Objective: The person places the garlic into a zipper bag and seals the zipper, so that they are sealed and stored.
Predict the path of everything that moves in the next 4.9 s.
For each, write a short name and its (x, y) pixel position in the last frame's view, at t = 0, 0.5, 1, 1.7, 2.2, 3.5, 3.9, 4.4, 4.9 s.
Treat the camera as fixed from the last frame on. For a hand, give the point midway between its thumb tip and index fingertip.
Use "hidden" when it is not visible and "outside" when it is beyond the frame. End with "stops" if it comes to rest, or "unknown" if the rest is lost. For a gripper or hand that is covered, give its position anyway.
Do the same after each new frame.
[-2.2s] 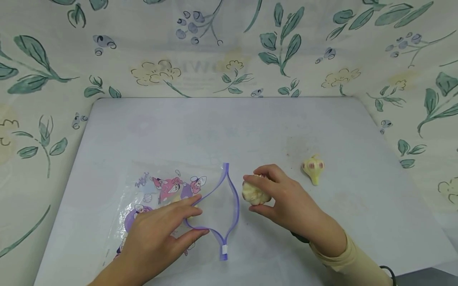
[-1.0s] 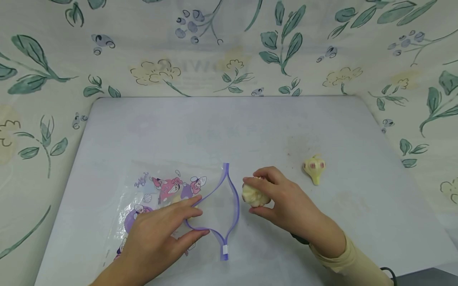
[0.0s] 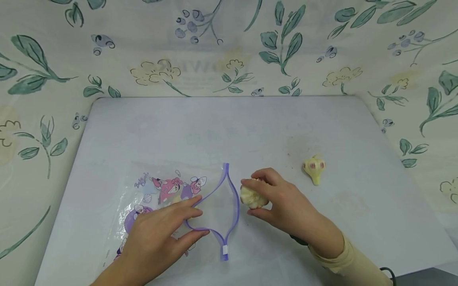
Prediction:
garlic bulb: (254, 195) (246, 201) (236, 208) (236, 205) (235, 205) (204, 208) stops
garlic bulb: (314, 168) (314, 168) (314, 168) (314, 168) (314, 168) (314, 168) (314, 168) (313, 167) (305, 177)
right hand: (233, 198) (226, 204) (216, 211) (217, 207) (216, 207) (272, 179) (295, 171) (293, 175) (291, 177)

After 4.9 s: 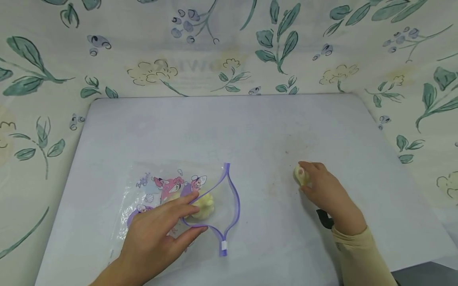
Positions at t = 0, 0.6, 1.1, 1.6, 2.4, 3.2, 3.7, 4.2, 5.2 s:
garlic bulb: (302, 174) (299, 175) (293, 176) (293, 175) (290, 174) stops
right hand: (289, 174) (287, 176) (281, 178) (280, 177) (277, 178) stops

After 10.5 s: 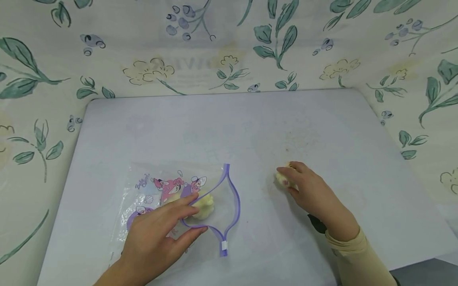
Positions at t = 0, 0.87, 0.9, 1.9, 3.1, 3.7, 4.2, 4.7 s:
garlic bulb: (284, 176) (274, 181) (273, 181) (252, 195) (233, 200) (228, 207) (223, 210) (216, 216)
right hand: (271, 179) (259, 185) (258, 186) (237, 201) (218, 204) (212, 214) (211, 211) (222, 198)

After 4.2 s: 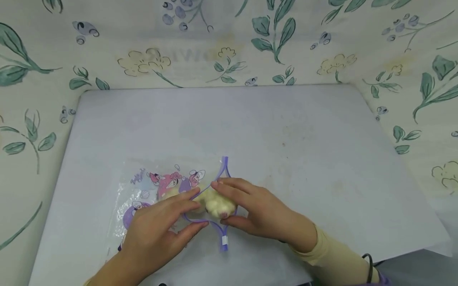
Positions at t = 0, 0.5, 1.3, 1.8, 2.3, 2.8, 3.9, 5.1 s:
clear cartoon-printed zipper bag: (172, 204) (172, 204) (178, 205) (211, 185) (220, 179) (218, 179) (208, 179) (210, 177)
garlic bulb: (199, 199) (199, 199) (218, 202) (244, 192) (244, 195) (244, 193) (240, 191) (239, 190)
garlic bulb: (220, 203) (213, 209) (223, 211) (229, 212) (223, 209) hidden hidden hidden
left hand: (192, 214) (191, 213) (218, 241) (190, 235) (180, 229) (174, 226) (160, 232) (167, 226)
right hand: (208, 204) (219, 191) (232, 179) (256, 179) (257, 197) (182, 229) (160, 227) (195, 214)

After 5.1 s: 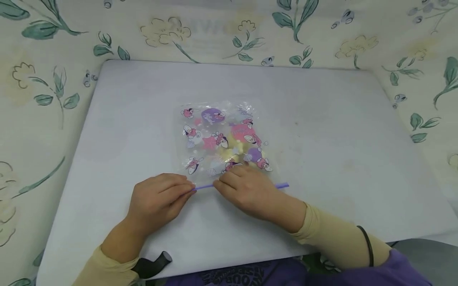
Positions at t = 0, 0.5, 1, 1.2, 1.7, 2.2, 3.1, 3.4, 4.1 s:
clear cartoon-printed zipper bag: (226, 146) (222, 145) (222, 144) (221, 145) (219, 148) (216, 151) (213, 151) stops
right hand: (209, 181) (206, 181) (203, 183) (210, 182) (198, 187) (197, 188) (198, 191) (194, 192) (192, 193)

